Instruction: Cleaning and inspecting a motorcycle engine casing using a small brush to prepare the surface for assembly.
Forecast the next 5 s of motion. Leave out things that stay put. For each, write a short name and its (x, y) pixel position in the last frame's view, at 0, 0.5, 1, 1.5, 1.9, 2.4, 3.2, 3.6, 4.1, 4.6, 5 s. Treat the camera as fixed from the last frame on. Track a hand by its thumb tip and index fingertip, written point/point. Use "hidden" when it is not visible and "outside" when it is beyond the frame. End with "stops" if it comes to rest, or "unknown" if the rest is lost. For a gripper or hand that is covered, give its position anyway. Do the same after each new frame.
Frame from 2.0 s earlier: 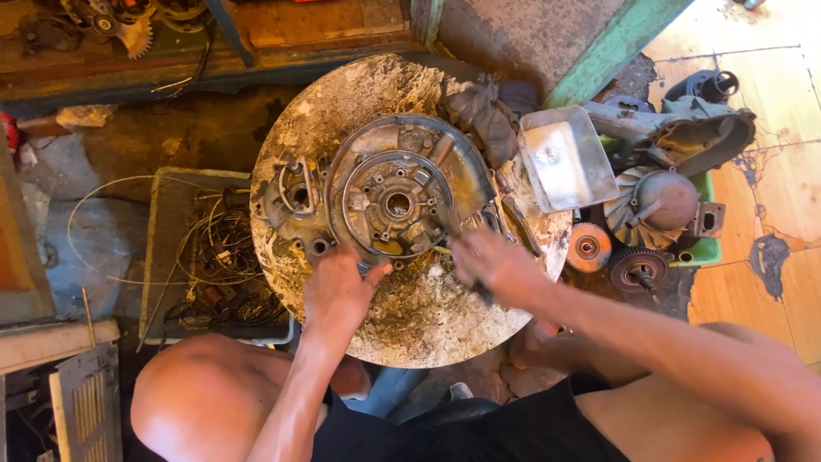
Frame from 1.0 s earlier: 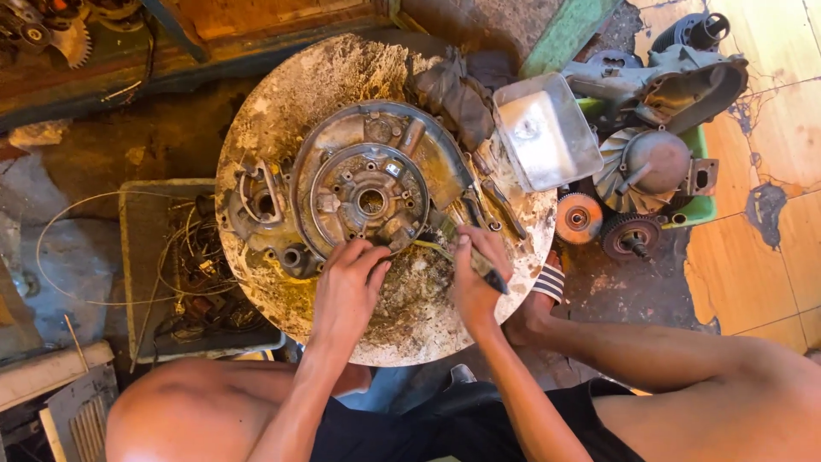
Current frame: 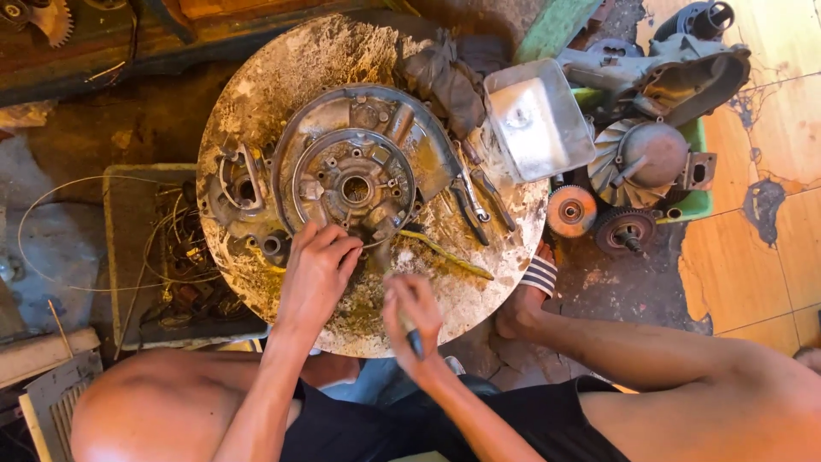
small black-handled paintbrush: (402, 308) (392, 317) (393, 302) (480, 264) (398, 248) (336, 204) (260, 161) (242, 164) (232, 248) (245, 272) (270, 291)
left hand: (358, 246)/(356, 247) (349, 252)/(351, 250) (337, 253)/(339, 252) (324, 264)/(325, 262) (335, 277)/(329, 273) (333, 288)/(330, 279) (369, 308)/(358, 307) (380, 303)/(368, 306) (381, 314)/(373, 308) (285, 322)/(280, 324) (230, 327)/(223, 322)
right hand: (390, 294)/(379, 282) (382, 299)/(371, 285) (385, 289)/(372, 280) (467, 240)/(457, 230) (379, 238)/(371, 229) (321, 207)/(305, 197) (245, 167)/(235, 161) (225, 182)/(229, 177) (236, 256)/(233, 257) (252, 255)/(232, 262) (277, 284)/(257, 282)

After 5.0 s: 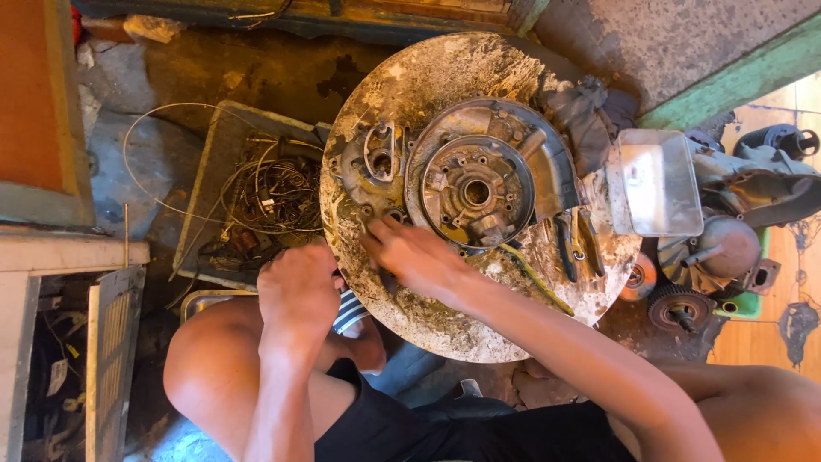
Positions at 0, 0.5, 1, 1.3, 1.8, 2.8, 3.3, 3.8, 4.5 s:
small black-handled paintbrush: (381, 263) (492, 164) (521, 221) (522, 164) (521, 229) (528, 169) (566, 176) (580, 223) (605, 215)
clear plastic container: (658, 182) (658, 182) (658, 182) (658, 182) (658, 182) (658, 182) (658, 182) (658, 182) (645, 167)
left hand: (334, 285)/(326, 279) (386, 281)/(374, 271) (409, 283)/(396, 266) (414, 285)/(397, 254) (431, 300)/(415, 263) (437, 298)/(423, 268) (453, 300)/(421, 271) (451, 267)/(451, 262) (617, 231)/(635, 205)
right hand: (390, 259)/(371, 252) (477, 164)/(473, 157) (506, 228)/(497, 219) (508, 160)/(499, 151) (515, 232)/(516, 239) (519, 172)/(515, 168) (548, 182)/(542, 173) (620, 234)/(577, 219) (651, 223)/(654, 205)

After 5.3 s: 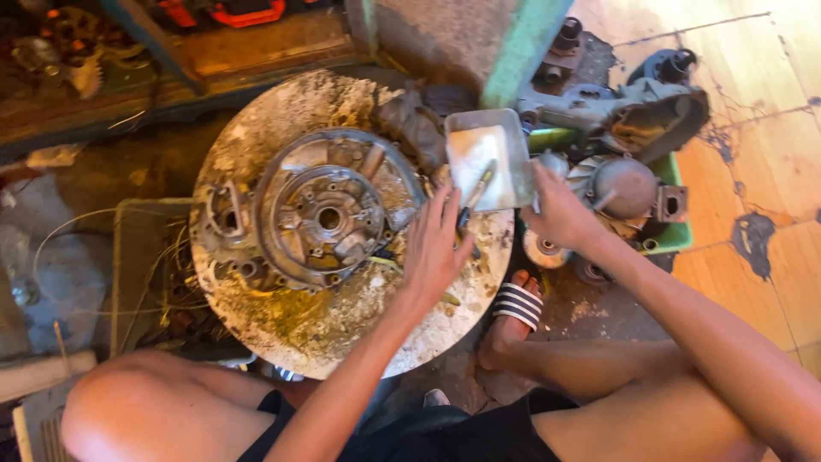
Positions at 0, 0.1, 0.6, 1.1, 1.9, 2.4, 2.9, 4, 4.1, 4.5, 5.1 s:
grey metal engine casing: (317, 212) (317, 212) (317, 212) (311, 217) (314, 214) (313, 213) (308, 212) (271, 144) (272, 143) (281, 132) (285, 135)
left hand: (473, 236)/(462, 193) (463, 258)/(446, 219) (331, 294)/(313, 297) (330, 297)/(310, 309) (343, 289)/(318, 306) (335, 286)/(323, 307) (326, 276)/(322, 299) (105, 91)/(114, 101) (72, 112)/(95, 93) (170, 143)/(170, 119) (171, 146)/(173, 127)
right hand: (525, 214)/(531, 164) (534, 200)/(539, 144) (426, 216)/(443, 196) (417, 207)/(431, 191) (393, 253)/(388, 234) (389, 249)/(382, 235) (376, 247)/(378, 235) (304, 121)/(314, 93) (305, 117)/(314, 76) (292, 111)/(309, 69) (372, 127)/(403, 88)

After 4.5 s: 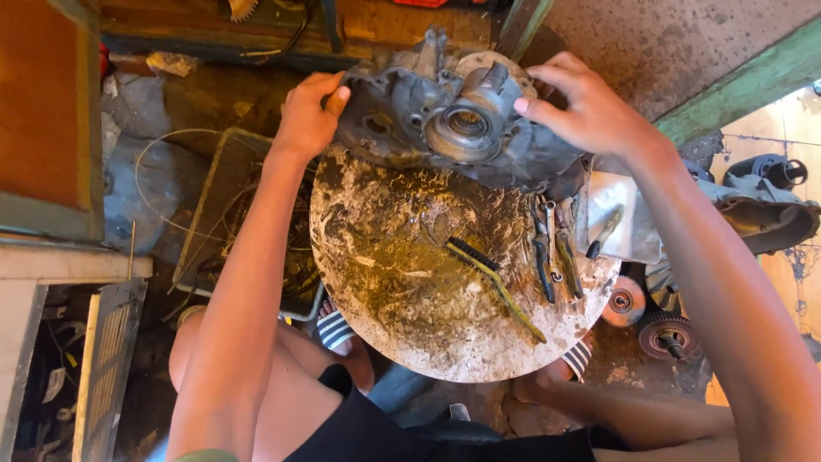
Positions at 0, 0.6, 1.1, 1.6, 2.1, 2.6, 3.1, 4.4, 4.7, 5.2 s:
grey metal engine casing: (454, 118) (459, 122) (459, 125) (457, 140) (441, 199) (440, 214) (435, 214) (440, 229) (441, 236) (438, 241)
left hand: (346, 94)/(350, 72) (343, 97)/(348, 80) (345, 99)/(354, 94) (344, 106)/(352, 131) (367, 174)/(356, 194) (351, 193)/(342, 205) (346, 198)/(336, 203) (356, 233)/(341, 225) (361, 228)/(350, 215) (361, 217)/(341, 203)
right hand: (517, 107)/(526, 72) (577, 144)/(611, 117) (568, 163)/(588, 135) (571, 147)/(579, 139) (536, 157)/(548, 187) (520, 182)/(539, 189) (509, 202)/(520, 174) (507, 174)/(510, 165) (513, 193)/(524, 187) (566, 199)/(569, 180)

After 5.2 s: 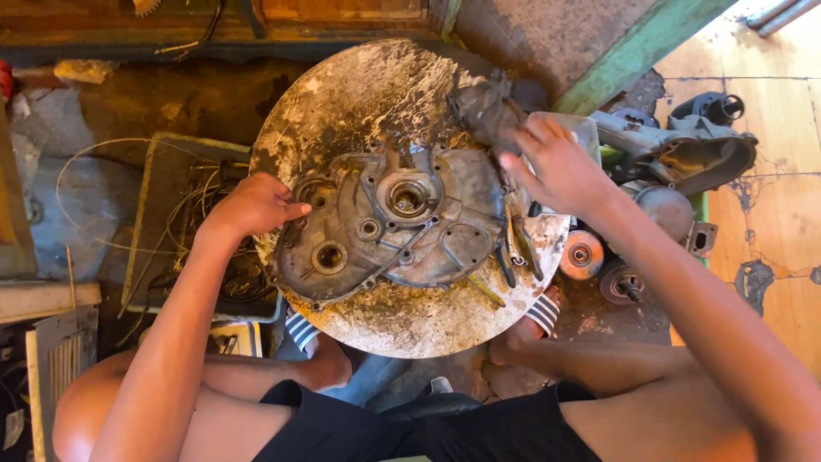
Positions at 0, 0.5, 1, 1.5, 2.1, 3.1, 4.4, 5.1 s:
grey metal engine casing: (391, 222) (392, 223) (395, 223) (367, 209) (373, 203) (391, 211) (374, 230) (381, 229)
left hand: (305, 208)/(284, 197) (314, 197)/(298, 196) (300, 193)/(300, 196) (286, 245)/(289, 260) (317, 150)/(322, 141) (309, 223)/(309, 229) (333, 188)/(300, 166) (370, 305)/(346, 193)
right hand: (505, 162)/(507, 142) (497, 196)/(493, 172) (461, 164)/(464, 162) (375, 112)/(366, 103) (393, 277)/(407, 286) (488, 200)/(499, 174) (492, 218)/(502, 199) (509, 226)/(528, 159)

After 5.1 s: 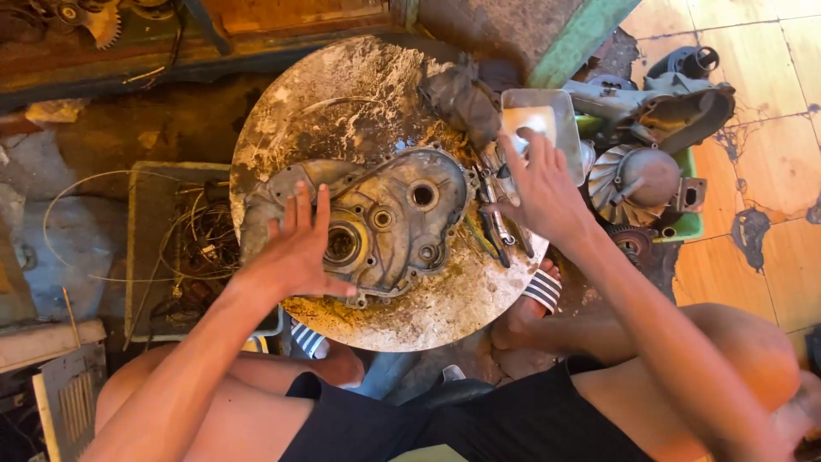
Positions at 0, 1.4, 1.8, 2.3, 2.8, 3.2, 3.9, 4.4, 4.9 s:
grey metal engine casing: (362, 225) (357, 188) (361, 188) (363, 187) (367, 185) (365, 188) stops
small black-handled paintbrush: (514, 158) (514, 158) (521, 137) (558, 122) (577, 130) (566, 150) (522, 96) (413, 169) (373, 166)
left hand: (360, 301)/(323, 194) (388, 269)/(335, 158) (361, 208)/(322, 156) (371, 199)/(343, 160) (391, 192)/(361, 146) (370, 203)/(334, 159) (353, 218)/(322, 186) (352, 234)/(320, 200) (337, 235)/(299, 210)
right hand: (489, 205)/(498, 134) (479, 150)/(445, 65) (501, 176)/(502, 165) (551, 130)/(549, 122) (555, 139)/(552, 129) (542, 170)/(539, 161) (508, 102)/(499, 93) (407, 180)/(397, 167) (371, 186)/(350, 172)

